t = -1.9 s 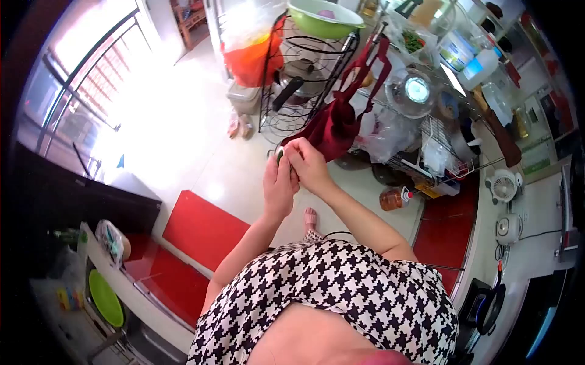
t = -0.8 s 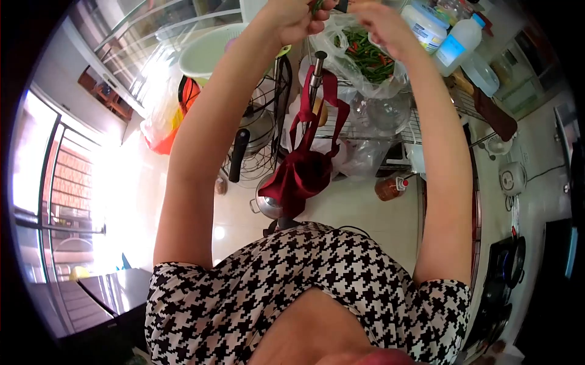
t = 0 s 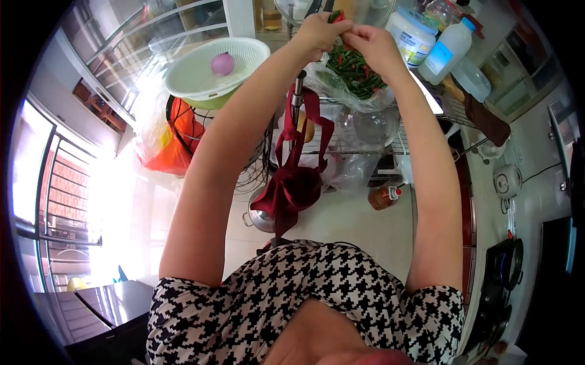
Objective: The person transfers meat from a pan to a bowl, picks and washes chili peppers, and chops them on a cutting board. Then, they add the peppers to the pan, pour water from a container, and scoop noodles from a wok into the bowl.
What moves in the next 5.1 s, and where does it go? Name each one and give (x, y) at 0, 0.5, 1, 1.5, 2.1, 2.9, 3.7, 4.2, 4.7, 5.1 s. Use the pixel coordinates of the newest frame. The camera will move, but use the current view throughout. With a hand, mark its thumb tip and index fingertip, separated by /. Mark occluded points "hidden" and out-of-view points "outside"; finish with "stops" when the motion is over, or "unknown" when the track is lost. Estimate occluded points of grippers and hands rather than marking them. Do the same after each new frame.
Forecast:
bunch of red and green chili peppers: (336, 17) (342, 51) (341, 46) (348, 41) (332, 26) (314, 32) (221, 335) outside outside outside
left hand: (349, 20)/(343, 27) (340, 63)/(331, 57) (343, 54)/(331, 52) (349, 49)/(338, 47) (344, 31)/(338, 39) (307, 20)/(319, 25) (232, 343)/(231, 338) outside outside outside
right hand: (346, 36)/(345, 39) (366, 63)/(370, 62) (366, 52)/(370, 46) (376, 52)/(383, 49) (362, 31)/(365, 35) (316, 14)/(309, 19) (227, 326)/(232, 330) outside outside outside

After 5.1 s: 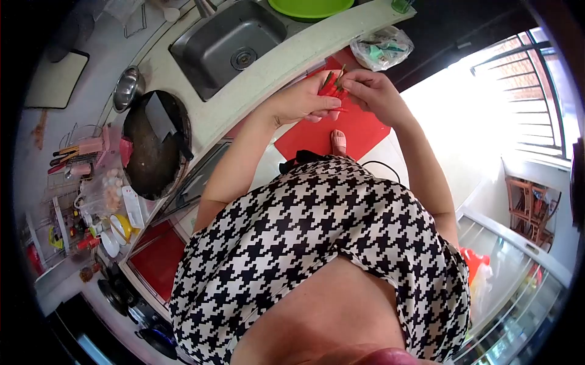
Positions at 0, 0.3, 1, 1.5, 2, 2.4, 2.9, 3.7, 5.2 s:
bunch of red and green chili peppers: (333, 88) (343, 99) (341, 108) (344, 104) (355, 117) (356, 111) (280, 79) (334, 43) (344, 44)
metal faucet lever: hidden hidden hidden (242, 6) (242, 6) (242, 6) outside outside outside
left hand: (341, 104)/(345, 78) (347, 111)/(353, 85) (347, 122)/(355, 96) (347, 123)/(350, 94) (351, 129)/(356, 113) (361, 118)/(367, 117) (289, 82)/(297, 71) (328, 31)/(343, 35) (333, 17)/(342, 17)
right hand: (348, 84)/(343, 87) (354, 88)/(348, 96) (355, 116)/(348, 115) (352, 104)/(348, 103) (364, 117)/(366, 113) (390, 105)/(385, 109) (423, 119)/(419, 118) outside outside

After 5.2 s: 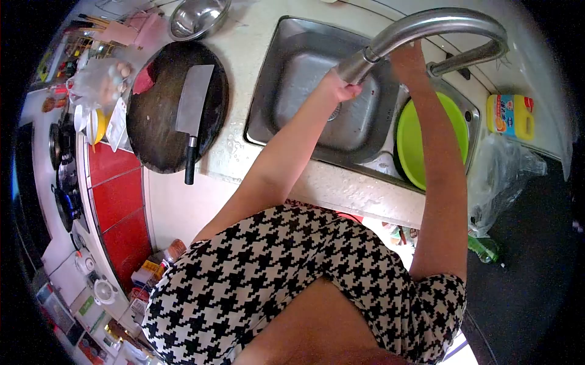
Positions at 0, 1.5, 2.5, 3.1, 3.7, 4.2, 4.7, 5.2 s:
bunch of red and green chili peppers: (350, 89) (284, 104) (308, 118) (312, 120) (314, 120) (316, 123) (324, 124) (321, 120)
cleaver with black handle: (194, 105) (336, 117) (302, 98) (310, 99) (307, 95) (313, 90) (321, 88) (311, 99)
left hand: (352, 62)/(359, 66) (286, 119)/(281, 90) (304, 125)/(302, 121) (310, 129)/(306, 125) (310, 127)/(306, 123) (313, 125)/(311, 120) (321, 126)/(317, 121) (310, 128)/(309, 124)
right hand: (395, 53)/(395, 47) (335, 143)/(335, 137) (323, 133)/(325, 132) (330, 137)/(333, 135) (324, 131)/(328, 129) (333, 125)/(337, 123) (336, 124)/(339, 121) (334, 135)/(336, 132)

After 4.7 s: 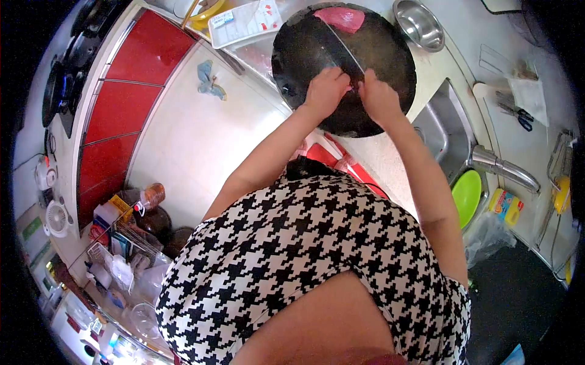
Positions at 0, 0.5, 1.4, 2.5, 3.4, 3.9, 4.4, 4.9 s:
bunch of red and green chili peppers: (352, 87) (349, 83) (351, 77) (348, 76) (328, 53) (313, 39) (237, 3) (153, 39)
cleaver with black handle: (345, 49) (335, 62) (332, 60) (323, 60) (335, 55) (386, 36) (471, 136) (474, 175)
left hand: (350, 88)/(345, 84) (339, 92)/(336, 87) (340, 90)/(337, 86) (320, 87)/(317, 84) (336, 43)/(323, 31) (301, 27)/(304, 19) outside (148, 33)/(152, 29)
right hand: (365, 86)/(368, 83) (365, 98)/(366, 95) (356, 96)/(359, 93) (342, 97)/(347, 96) (330, 85)/(341, 83) (395, 72)/(395, 77) (475, 159)/(482, 159) (488, 166)/(488, 164)

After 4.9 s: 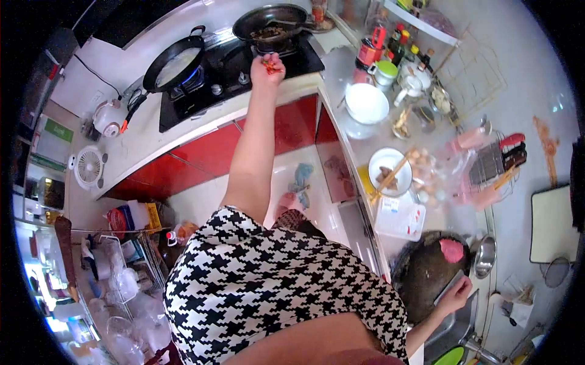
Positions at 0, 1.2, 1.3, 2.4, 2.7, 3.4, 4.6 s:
bunch of red and green chili peppers: (270, 66) (280, 60) (280, 60) (280, 60) (280, 60) hidden hidden
cleaver with black handle: (449, 288) hidden hidden hidden hidden (328, 133) (328, 133)
translucent plastic water scoop: hidden hidden hidden hidden (467, 134) (458, 181) (424, 161)
left hand: (259, 56)/(265, 57) (285, 58)/(283, 50) (284, 55)/(284, 45) (254, 93)/(257, 85) (367, 91)/(378, 64) (425, 172)/(416, 178) (396, 170)/(391, 180)
right hand: (463, 279)/(464, 278) (503, 90)/(503, 93) (509, 71)/(509, 74) (528, 76)/(530, 85) (456, 177)/(468, 176) (485, 239)/(496, 232) (497, 181)/(504, 182)

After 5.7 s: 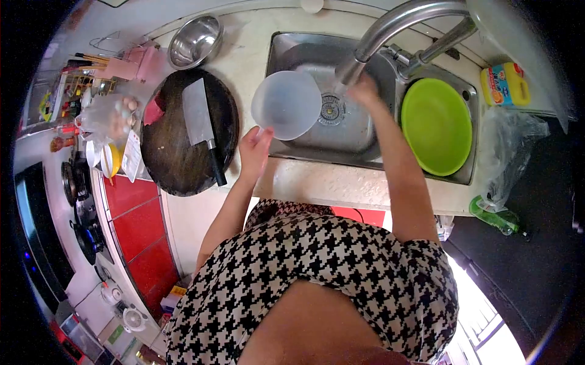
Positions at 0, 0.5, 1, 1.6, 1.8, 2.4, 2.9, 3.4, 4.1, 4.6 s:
translucent plastic water scoop: (286, 105) (319, 90) (321, 92) (317, 96) (315, 97) (329, 101) (337, 109) (344, 103) (314, 100) (309, 97)
metal faucet lever: (391, 50) (362, 44) (363, 54) (362, 70) stops
left hand: (269, 131)/(270, 133) (301, 107)/(300, 113) (304, 108)/(298, 110) (302, 112)/(297, 116) (301, 115)/(294, 116) (312, 117)/(308, 120) (324, 118)/(316, 119) (330, 112)/(322, 113) (298, 115)/(293, 118) (295, 111)/(292, 118)
right hand: (348, 78)/(350, 76) (364, 51)/(371, 41) (366, 56)/(370, 49) (348, 80)/(353, 83) (347, 88)/(353, 90) (360, 103)/(359, 101) (382, 96)/(381, 95) (387, 93)/(385, 92) (358, 85)/(359, 85) (346, 85)/(346, 84)

